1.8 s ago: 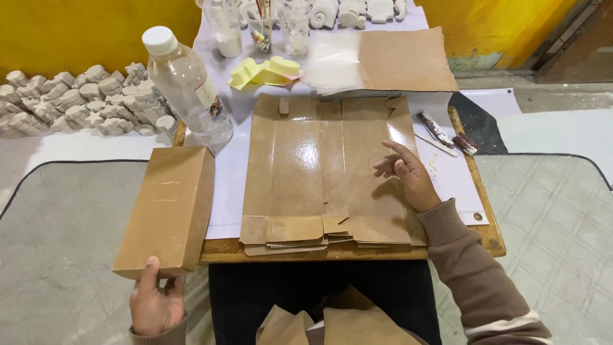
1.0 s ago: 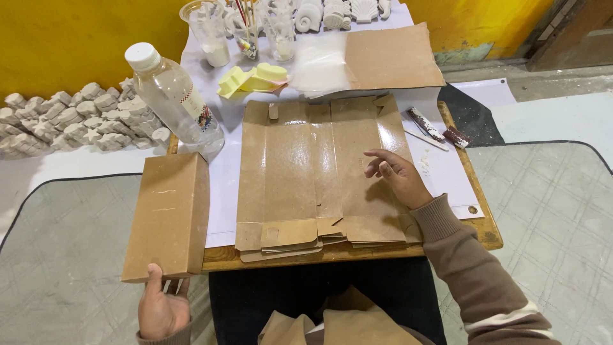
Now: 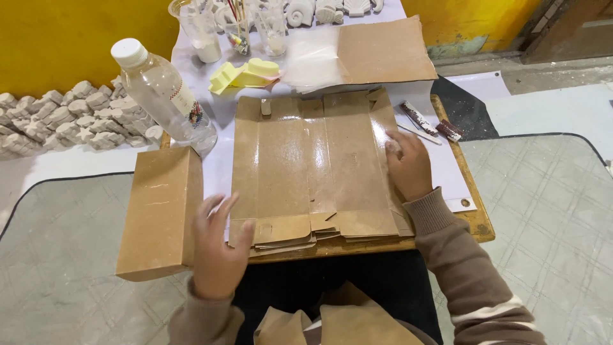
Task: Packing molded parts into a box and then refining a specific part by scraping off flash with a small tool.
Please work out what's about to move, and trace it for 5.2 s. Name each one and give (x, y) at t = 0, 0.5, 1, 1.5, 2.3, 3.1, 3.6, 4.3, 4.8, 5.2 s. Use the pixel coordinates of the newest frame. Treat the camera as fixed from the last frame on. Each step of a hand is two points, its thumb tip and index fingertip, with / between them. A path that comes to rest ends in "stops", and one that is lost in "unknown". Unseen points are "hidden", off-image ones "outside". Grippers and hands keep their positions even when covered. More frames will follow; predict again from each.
white molded plaster figure: (329, 16) (329, 16) (329, 16) (321, 5) (319, 31) (306, 139) stops
flat wooden scraping stick: (420, 134) (420, 134) (420, 134) (420, 134) hidden hidden (430, 100) (416, 95) (420, 89) (424, 96)
left hand: (246, 220)/(234, 197) (312, 166)/(303, 140) (312, 136)/(318, 122) (313, 145)/(318, 132) (313, 139)/(320, 128) (298, 134)/(307, 134) (288, 135)/(291, 132) (308, 141)/(297, 129) (301, 136)/(300, 128) (301, 135)/(302, 128)
right hand: (389, 145)/(387, 135) (390, 153)/(394, 144) (386, 96)/(382, 87) (325, 18)/(314, 6) (316, 34)/(322, 26) (397, 126)/(396, 117) (405, 129)/(406, 127) (416, 97)/(420, 102) (427, 92)/(413, 99) (425, 98)/(414, 113)

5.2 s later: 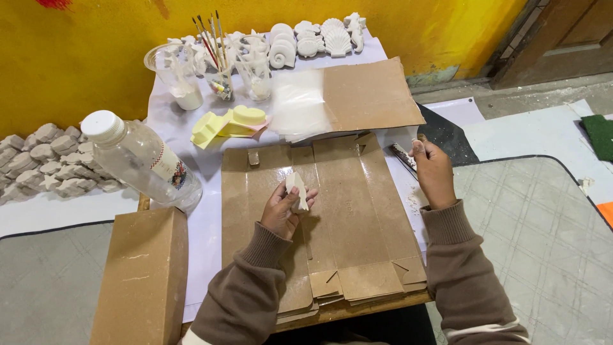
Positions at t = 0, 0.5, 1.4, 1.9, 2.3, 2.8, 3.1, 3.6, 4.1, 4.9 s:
white molded plaster figure: (297, 192) (298, 188) (295, 188) (294, 190) (298, 192) (298, 192) (302, 192) (311, 195) (312, 197) (308, 190)
flat wooden scraping stick: (420, 145) (415, 151) (416, 150) (412, 151) (420, 150) (363, 162) (347, 169) (324, 185) (321, 188) (317, 190)
left hand: (296, 186)/(295, 176) (288, 184)/(300, 177) (285, 184)/(306, 180) (287, 185)/(305, 180) (299, 192)/(304, 178) (300, 193)/(301, 173) (306, 196)/(305, 178) (317, 207)/(310, 177) (319, 211)/(313, 179) (312, 204)/(304, 174)
right hand: (419, 143)/(409, 157) (408, 148)/(408, 160) (405, 158)/(400, 153) (420, 143)/(402, 152) (415, 140)/(407, 142) (353, 206)/(341, 177) (356, 185)/(355, 161) (340, 190)/(335, 184) (336, 190)/(330, 186) (332, 195)/(329, 194)

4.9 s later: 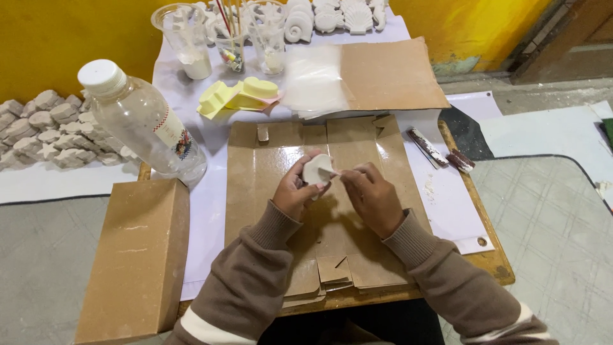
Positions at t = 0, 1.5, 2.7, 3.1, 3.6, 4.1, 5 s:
white molded plaster figure: (318, 172) (314, 173) (308, 169) stops
flat wooden scraping stick: (330, 172) (328, 173) (319, 180) (320, 180) (314, 184) (314, 185) (324, 177)
left hand: (322, 188)/(315, 156) (319, 188)/(313, 155) (289, 163)/(301, 147) stops
right hand: (345, 179)/(342, 177) (343, 178)/(341, 176) (330, 191)/(328, 188) (331, 190)/(328, 187) (327, 194)/(324, 190) (328, 192)/(326, 190) (333, 189)/(333, 188)

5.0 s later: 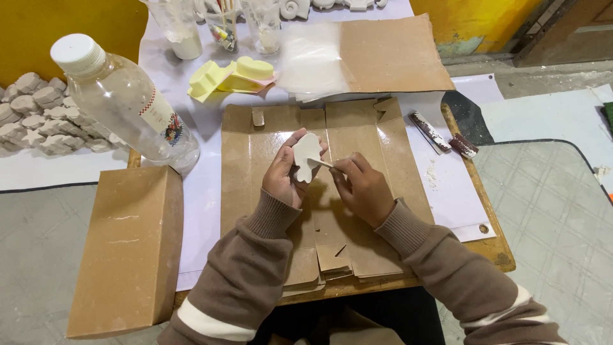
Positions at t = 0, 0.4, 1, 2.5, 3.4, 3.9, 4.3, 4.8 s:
white molded plaster figure: (306, 156) (308, 158) (311, 162) (312, 167) (311, 164) (305, 160) stops
flat wooden scraping stick: (323, 163) (322, 166) (326, 162) (329, 162) (326, 162) (316, 170) (319, 163) (313, 172)
left hand: (286, 147)/(302, 132) (288, 147)/(305, 133) (293, 149)/(312, 138) (299, 150)/(317, 142) (293, 149)/(311, 139) (289, 147)/(306, 134) stops
right hand: (332, 175)/(332, 174) (335, 172)/(334, 171) (340, 168)/(340, 167) (345, 165)/(342, 163) (339, 168)/(338, 166) (332, 175)/(328, 173) stops

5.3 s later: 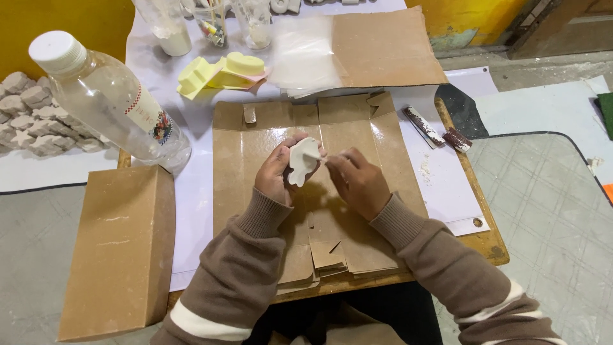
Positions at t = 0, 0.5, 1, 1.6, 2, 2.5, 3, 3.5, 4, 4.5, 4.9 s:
white molded plaster figure: (303, 160) (303, 163) (304, 163) (305, 164) (306, 165) (303, 169) (318, 177) (327, 166) (298, 149) (297, 162) (294, 161)
flat wooden scraping stick: (318, 157) (321, 156) (319, 159) (318, 159) (329, 145) (329, 152) (352, 150) (362, 143) (338, 146) (315, 158) (311, 161)
left hand: (283, 148)/(301, 136) (287, 147)/(305, 137) (289, 148)/(305, 140) (289, 150)/(303, 140) (292, 148)/(307, 140) (292, 149)/(314, 153) (288, 145)/(318, 145) (343, 184)/(320, 146) (282, 146)/(296, 134) (278, 147)/(299, 133) (277, 150)/(294, 138)
right hand: (330, 165)/(328, 163) (335, 161)/(331, 159) (333, 162)/(330, 161) (331, 166)/(330, 162) (340, 156)/(339, 150) (335, 161)/(334, 148) (333, 165)/(334, 171) (339, 149)/(345, 171) (349, 151)/(339, 153) (332, 167)/(327, 159) (328, 172)/(322, 167)

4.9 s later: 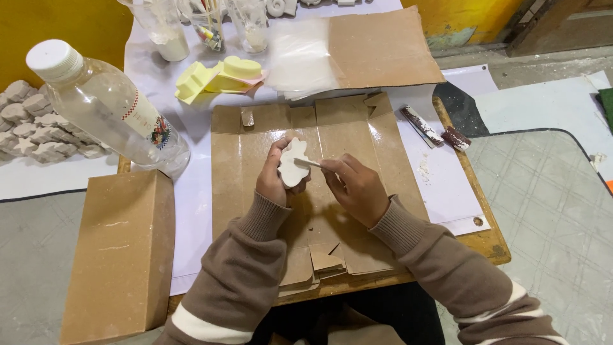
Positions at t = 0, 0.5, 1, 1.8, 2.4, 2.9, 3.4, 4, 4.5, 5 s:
flat wooden scraping stick: (309, 162) (310, 161) (305, 173) (310, 170) (307, 175) (308, 172) (308, 169) (305, 171) (306, 170) (310, 163)
left hand: (275, 152)/(293, 139) (272, 150)/(287, 137) (273, 151)/(286, 137) (275, 149)/(296, 136) (274, 149)/(294, 135) (274, 150)/(287, 136) (268, 154)/(277, 136) (262, 160)/(263, 138) (259, 161)/(259, 139) (270, 158)/(281, 137)
right hand: (326, 172)/(320, 167) (325, 174)/(320, 170) (323, 180)/(320, 176) (327, 176)/(325, 173) (326, 182)/(323, 179) (322, 183)/(321, 180) (320, 185)/(320, 181) (317, 184)/(318, 180) (317, 184)/(318, 180) (322, 180)/(323, 177)

